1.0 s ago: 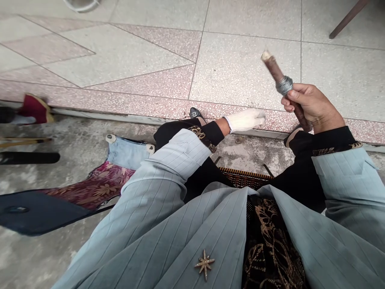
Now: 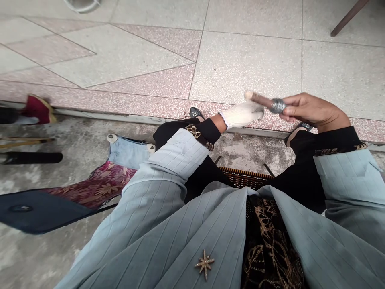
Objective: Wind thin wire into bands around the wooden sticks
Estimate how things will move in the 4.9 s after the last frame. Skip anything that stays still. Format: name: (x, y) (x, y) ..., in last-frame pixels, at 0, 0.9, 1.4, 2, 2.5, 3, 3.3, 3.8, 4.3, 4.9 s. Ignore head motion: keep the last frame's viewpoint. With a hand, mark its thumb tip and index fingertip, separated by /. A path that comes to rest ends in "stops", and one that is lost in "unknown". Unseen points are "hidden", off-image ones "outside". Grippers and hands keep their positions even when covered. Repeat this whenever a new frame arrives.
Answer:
reddish-brown stick with wire coil: (283, 108) (278, 128) (284, 102) (281, 125) (285, 95) (286, 95) (287, 94) (285, 104) (280, 106) (282, 103)
left hand: (261, 114)/(260, 119) (259, 117)/(257, 122) (264, 129)/(261, 134) (259, 113)/(257, 118) (262, 126)/(259, 130) (260, 117)/(259, 119) (260, 116)/(259, 120) (262, 125)/(259, 128) (257, 112)/(256, 115) (259, 122)/(256, 124)
right hand: (279, 116)/(275, 119) (277, 133)/(270, 131) (273, 104)/(277, 102) (281, 131)/(275, 130) (274, 95)/(277, 99) unknown

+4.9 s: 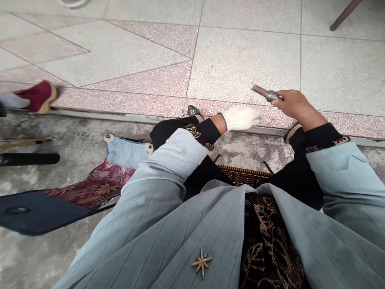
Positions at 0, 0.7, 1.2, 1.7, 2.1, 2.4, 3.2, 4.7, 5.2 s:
reddish-brown stick with wire coil: (280, 100) (279, 96) (275, 95) (272, 97) (280, 91) (279, 113) (276, 107) (274, 127) (288, 88)
curved gray-brown stick: hidden hidden hidden (225, 135) (230, 132) (234, 130) hidden (235, 150) (239, 146)
left hand: (258, 120)/(254, 121) (253, 106)/(252, 111) unknown
right hand: (269, 101)/(272, 101) (276, 102)/(271, 104) (265, 98)/(269, 97) (268, 105)/(266, 106) (269, 90)/(273, 93) (268, 120)/(268, 118) (263, 114)/(266, 111) (276, 129)/(271, 124) (277, 89)/(281, 92)

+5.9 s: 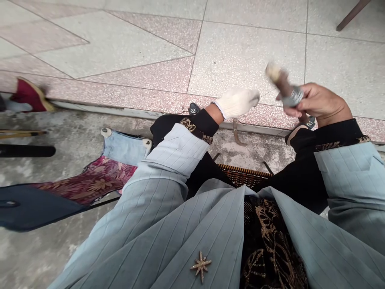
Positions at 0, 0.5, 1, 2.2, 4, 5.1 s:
reddish-brown stick with wire coil: (294, 98) (287, 105) (289, 85) (290, 86) (286, 98) (286, 96)
curved gray-brown stick: (236, 134) (235, 137) (230, 135) (232, 137) (237, 144) (236, 142)
left hand: (256, 100)/(254, 103) (262, 110)/(259, 109) (259, 107)/(258, 111) (260, 111)/(259, 113) (265, 108)/(264, 113) (264, 110)/(262, 115)
right hand: (291, 107)/(282, 107) (273, 106)/(277, 106) (285, 92)/(284, 94) (286, 85)/(287, 90) (284, 99)/(287, 102) (281, 105)/(281, 105)

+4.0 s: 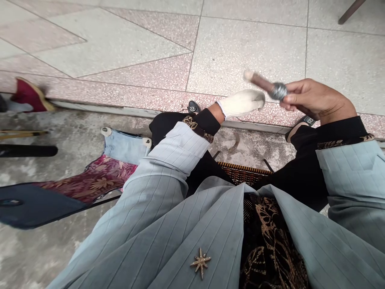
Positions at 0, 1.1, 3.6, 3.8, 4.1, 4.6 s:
reddish-brown stick with wire coil: (284, 95) (284, 93) (286, 112) (282, 116) (285, 83) hidden
left hand: (263, 105)/(262, 110) (263, 107)/(261, 113) (261, 115)/(259, 117) (264, 112)/(262, 115) (262, 110)/(260, 114) (263, 115)/(262, 117)
right hand: (282, 96)/(285, 99) (279, 101)/(279, 102) (277, 114)/(280, 114) (280, 125)/(279, 122) (280, 88)/(285, 94) unknown

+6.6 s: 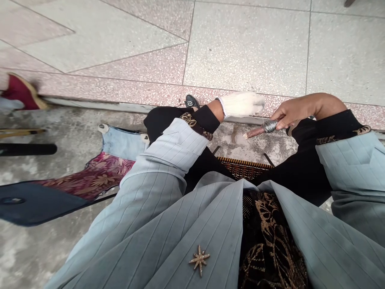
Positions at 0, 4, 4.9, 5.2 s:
reddish-brown stick with wire coil: hidden (286, 77) (283, 110) (278, 89)
curved gray-brown stick: (235, 135) (255, 120) (261, 135) (265, 107)
left hand: (259, 107)/(258, 112) (263, 107)/(263, 111) (268, 118)/(276, 107) (272, 90)/(273, 89)

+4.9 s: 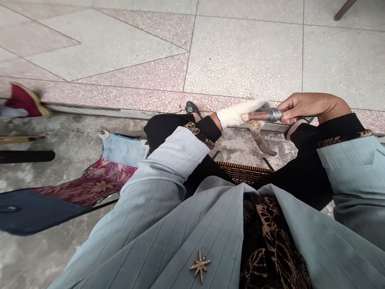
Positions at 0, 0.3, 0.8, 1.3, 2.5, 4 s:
reddish-brown stick with wire coil: (280, 116) (275, 96) (262, 111) (249, 120) hidden hidden
curved gray-brown stick: (260, 140) (264, 113) (249, 117) (251, 119) (268, 111) (273, 130)
left hand: (266, 123)/(274, 113) (270, 97)/(270, 96) (253, 88)/(254, 97) (253, 87)/(256, 103) unknown
right hand: (281, 121)/(285, 121) (267, 102)/(273, 109) (261, 106)/(259, 104) (271, 102)/(260, 101) (258, 111)/(259, 107) (258, 130)/(265, 133)

